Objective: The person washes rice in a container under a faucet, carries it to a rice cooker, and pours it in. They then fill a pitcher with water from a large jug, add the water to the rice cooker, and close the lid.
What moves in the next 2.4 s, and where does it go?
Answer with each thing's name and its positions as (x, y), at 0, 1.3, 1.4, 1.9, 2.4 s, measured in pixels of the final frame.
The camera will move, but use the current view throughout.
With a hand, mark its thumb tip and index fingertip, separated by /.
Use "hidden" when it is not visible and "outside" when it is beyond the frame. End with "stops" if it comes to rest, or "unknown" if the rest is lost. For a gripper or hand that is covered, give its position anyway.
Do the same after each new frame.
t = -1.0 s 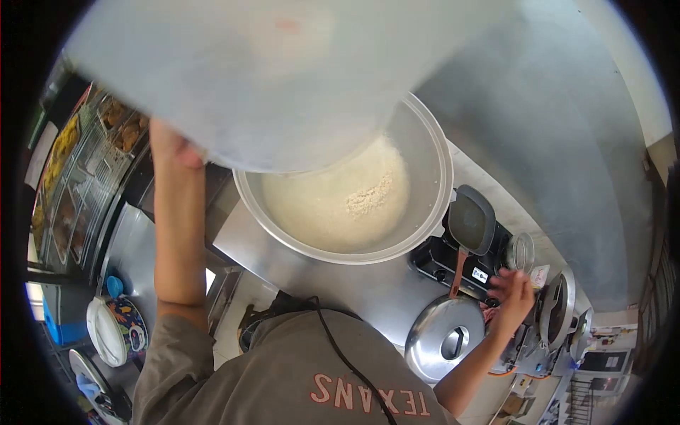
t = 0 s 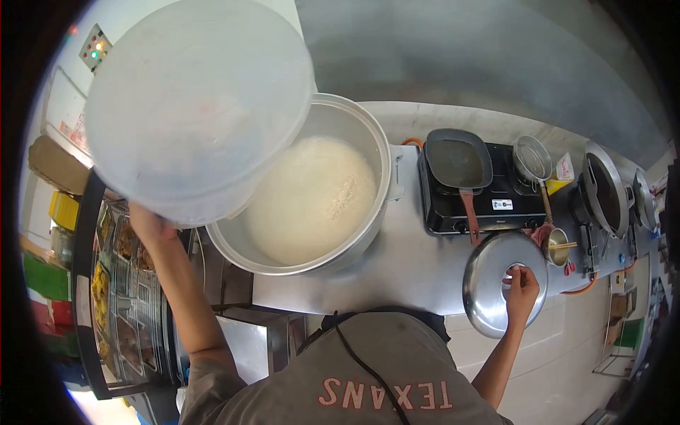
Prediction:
translucent plastic pitcher: (200, 112) (169, 224) (165, 225) (245, 162) (289, 254)
left hand: (138, 177)/(145, 162) (139, 265)/(151, 247) (138, 265)/(151, 246) (143, 220)/(163, 212) (225, 343)/(204, 341)
right hand: (518, 262)/(512, 268) (321, 177)/(327, 172) (321, 176)/(326, 170) (458, 218)/(455, 217) (531, 283)/(531, 281)

